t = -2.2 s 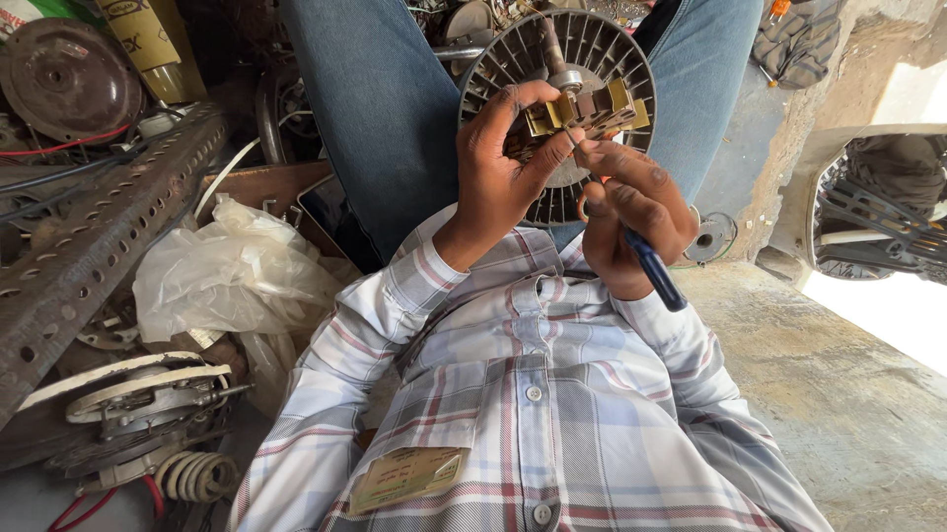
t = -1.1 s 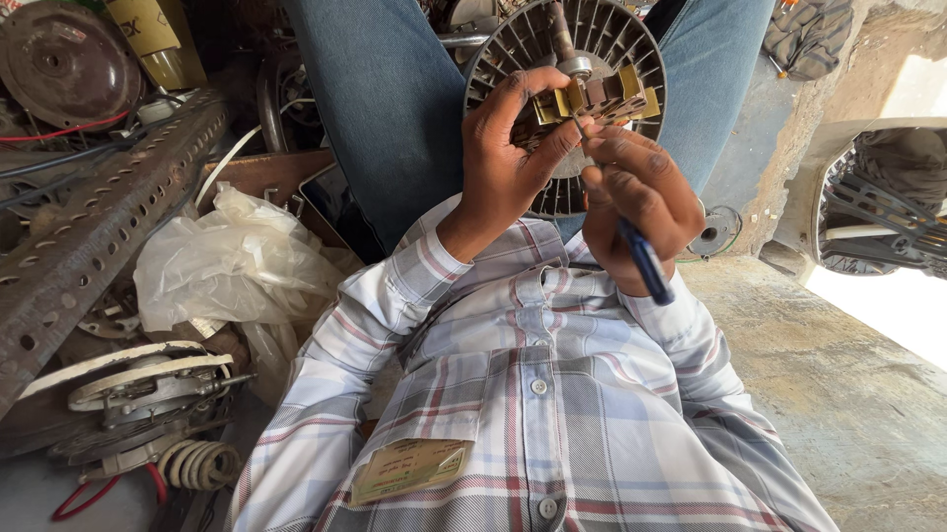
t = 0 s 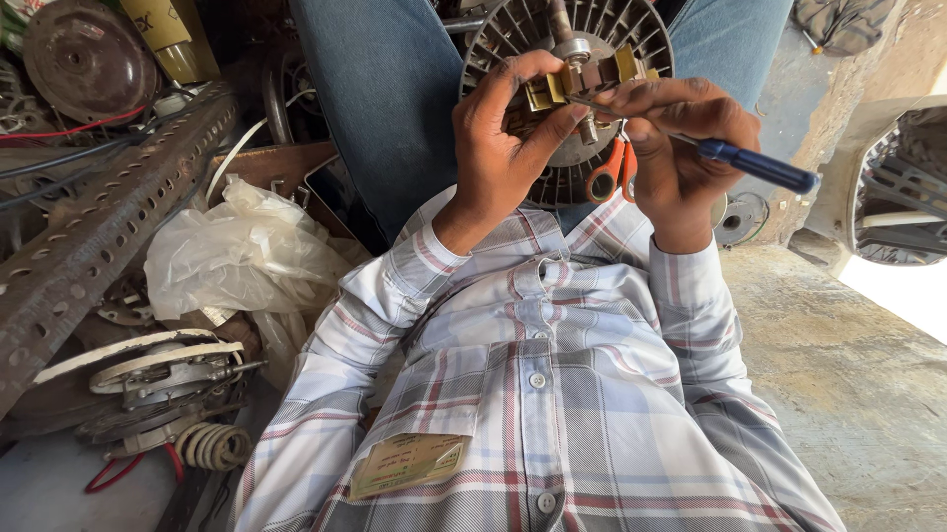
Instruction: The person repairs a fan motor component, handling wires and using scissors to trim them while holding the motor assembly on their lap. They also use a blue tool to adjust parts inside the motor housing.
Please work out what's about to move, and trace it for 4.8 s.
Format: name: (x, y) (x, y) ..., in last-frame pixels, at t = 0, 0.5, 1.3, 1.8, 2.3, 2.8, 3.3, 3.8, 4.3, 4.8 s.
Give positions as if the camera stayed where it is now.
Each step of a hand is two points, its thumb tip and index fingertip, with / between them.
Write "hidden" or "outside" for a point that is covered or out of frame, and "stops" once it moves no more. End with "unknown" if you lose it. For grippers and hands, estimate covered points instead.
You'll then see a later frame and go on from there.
blue-handled screwdriver: (710, 149) (615, 236) (555, 226) hidden hidden hidden hidden hidden hidden hidden
fan motor stator with steel shaft and yellow insulation: (582, 80) (599, 86) (586, 78) (584, 107) (604, 127) stops
thin copper wire: hidden hidden hidden hidden hidden hidden (436, 94) (431, 80) (426, 67) (464, 75)
left hand: (583, 111)/(559, 65) (586, 109)/(561, 67) (585, 100)/(559, 61) (568, 156)/(527, 51) (549, 50)/(524, 36) (591, 19)/(518, 30) (570, 213)/(594, 170) (640, 206)/(654, 146) (587, 237)/(579, 225) (539, 93)/(513, 84)
right hand: (633, 122)/(686, 98) (579, 142)/(603, 166) (541, 150)/(563, 161) unknown

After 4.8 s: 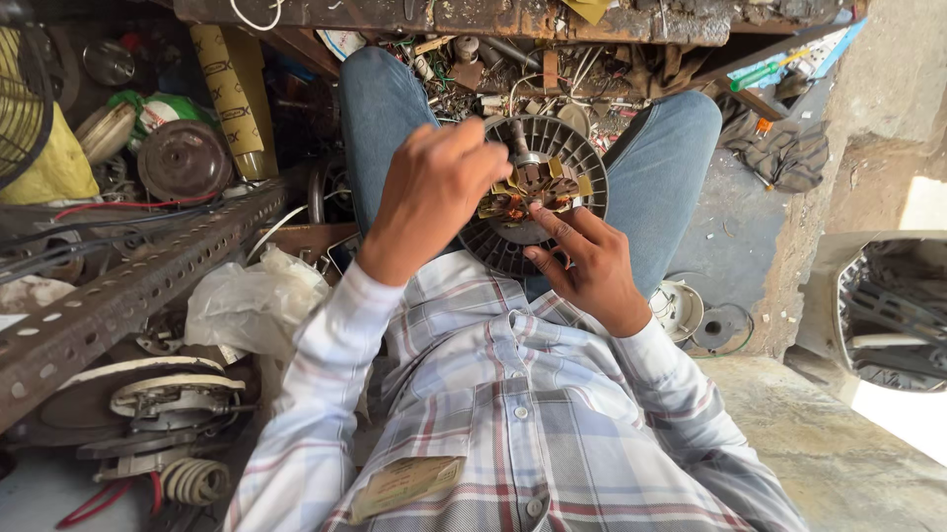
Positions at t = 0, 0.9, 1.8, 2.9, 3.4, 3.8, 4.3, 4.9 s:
thin copper wire: (462, 157) (510, 169) (510, 156) (437, 172) (436, 168) (436, 164) hidden hidden
left hand: (512, 170)/(494, 163) (507, 145)/(487, 131) (510, 126)/(487, 120) (542, 255)/(549, 225) (571, 256)/(572, 214) (532, 288)/(533, 274) (518, 147)/(499, 138) (554, 182)/(553, 183)
right hand: (527, 254)/(533, 205) (528, 249)/(533, 205) (532, 254)/(531, 204) (559, 163)/(545, 157) (552, 144)/(548, 140) (584, 164)/(573, 166) (533, 250)/(536, 200) (550, 144)/(544, 136)

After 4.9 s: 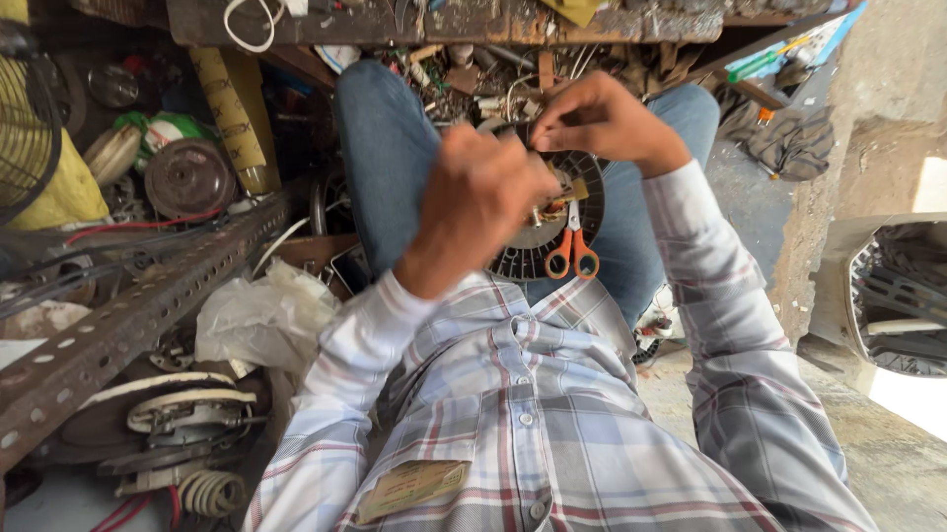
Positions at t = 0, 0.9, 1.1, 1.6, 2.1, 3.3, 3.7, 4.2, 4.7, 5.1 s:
left hand: (545, 185)/(544, 186) (560, 220)/(554, 211) (559, 237)/(555, 215) (521, 292)/(507, 291) (502, 131)/(481, 129) (505, 155)/(487, 147) (502, 150)/(489, 140) (494, 149)/(483, 141) (510, 107)/(486, 108) (537, 157)/(535, 168)
right hand: (541, 147)/(534, 140) (574, 159)/(576, 152) (549, 138)/(554, 129) (563, 217)/(550, 199) (532, 250)/(533, 210) (525, 249)/(526, 204) (528, 253)/(523, 207) (528, 255)/(525, 213) (550, 201)/(572, 198) (534, 147)/(525, 144)

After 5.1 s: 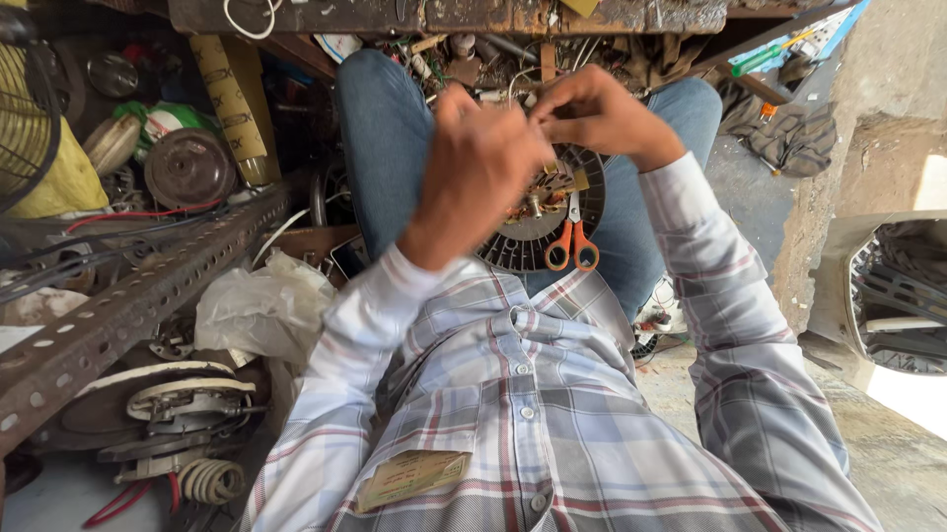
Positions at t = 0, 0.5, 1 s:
left hand: (542, 143)/(538, 155) (517, 250)/(500, 248) (491, 127)/(481, 121)
right hand: (538, 133)/(528, 130) (545, 214)/(537, 183) (526, 243)/(520, 187)

